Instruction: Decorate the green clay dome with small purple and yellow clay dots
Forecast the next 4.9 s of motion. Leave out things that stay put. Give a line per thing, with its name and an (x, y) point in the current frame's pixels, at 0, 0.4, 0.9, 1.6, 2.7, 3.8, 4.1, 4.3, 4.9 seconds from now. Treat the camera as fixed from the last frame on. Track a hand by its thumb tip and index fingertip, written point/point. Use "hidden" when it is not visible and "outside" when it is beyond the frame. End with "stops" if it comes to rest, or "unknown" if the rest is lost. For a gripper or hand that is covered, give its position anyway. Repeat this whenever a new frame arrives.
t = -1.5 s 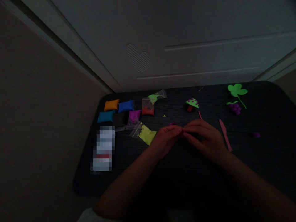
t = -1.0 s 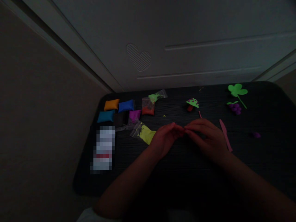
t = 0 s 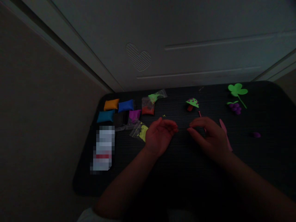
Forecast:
left hand: (161, 118)/(172, 123) (160, 118)/(172, 123) (159, 117)/(171, 123) (154, 117)/(168, 122) (177, 133)/(177, 134) (182, 129)/(183, 128) (179, 125)/(184, 127) (176, 123)/(184, 127) (176, 123)/(185, 128)
right hand: (190, 130)/(190, 128) (190, 129)/(188, 125) (190, 130)/(190, 128) (191, 127)/(187, 124) (181, 134)/(181, 129) (187, 132)/(183, 128) stops

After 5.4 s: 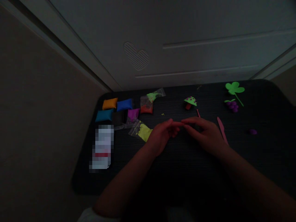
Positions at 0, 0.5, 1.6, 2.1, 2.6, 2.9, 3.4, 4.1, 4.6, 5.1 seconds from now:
left hand: (171, 120)/(182, 125) (174, 122)/(184, 126) (179, 125)/(185, 126) (182, 128)/(184, 126) (181, 128)/(181, 126) (180, 126)/(181, 125) (178, 127)/(177, 126) (179, 128)/(176, 119) (180, 128)/(177, 118) (181, 129)/(178, 116)

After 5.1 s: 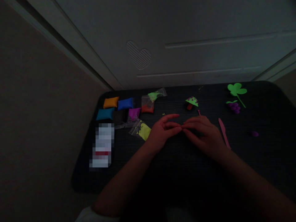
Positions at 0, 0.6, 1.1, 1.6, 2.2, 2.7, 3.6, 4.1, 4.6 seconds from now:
tiny yellow clay dot: hidden (189, 120) (188, 120) (188, 120) (199, 112) hidden hidden hidden hidden
left hand: (182, 129)/(179, 116) (181, 131)/(180, 130) (182, 131)/(181, 130) (182, 130)/(183, 130) (190, 121)/(189, 118) unknown
right hand: (186, 131)/(182, 128) (191, 122)/(190, 120) (191, 122)/(189, 120) (191, 122)/(190, 119) (203, 115)/(199, 111) unknown

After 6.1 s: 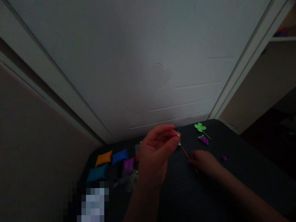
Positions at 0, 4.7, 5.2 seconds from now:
pink clay modeling stick: (190, 159) hidden (205, 143)
left hand: (179, 139)/(171, 127) (184, 136)/(179, 132) (183, 136)/(179, 132)

